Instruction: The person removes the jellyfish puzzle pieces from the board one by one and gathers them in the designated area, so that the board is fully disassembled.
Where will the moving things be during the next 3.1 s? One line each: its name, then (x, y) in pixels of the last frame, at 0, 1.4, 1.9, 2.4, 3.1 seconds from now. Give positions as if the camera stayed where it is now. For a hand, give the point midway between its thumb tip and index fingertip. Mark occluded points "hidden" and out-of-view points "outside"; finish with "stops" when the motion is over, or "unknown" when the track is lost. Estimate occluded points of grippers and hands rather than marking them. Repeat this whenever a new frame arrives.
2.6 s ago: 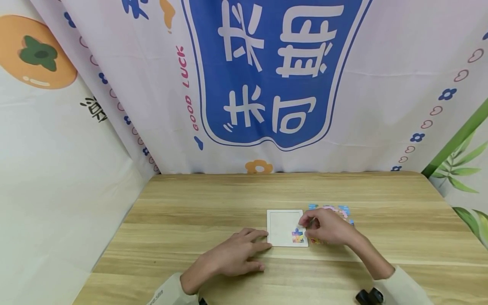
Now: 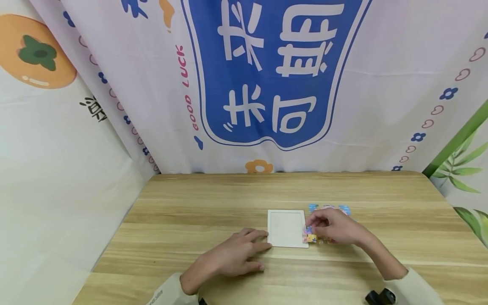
colorful jigsaw corner piece: (310, 236) (344, 239) (351, 240) stops
right hand: (302, 228) (335, 231) (341, 232) (344, 235) (345, 236)

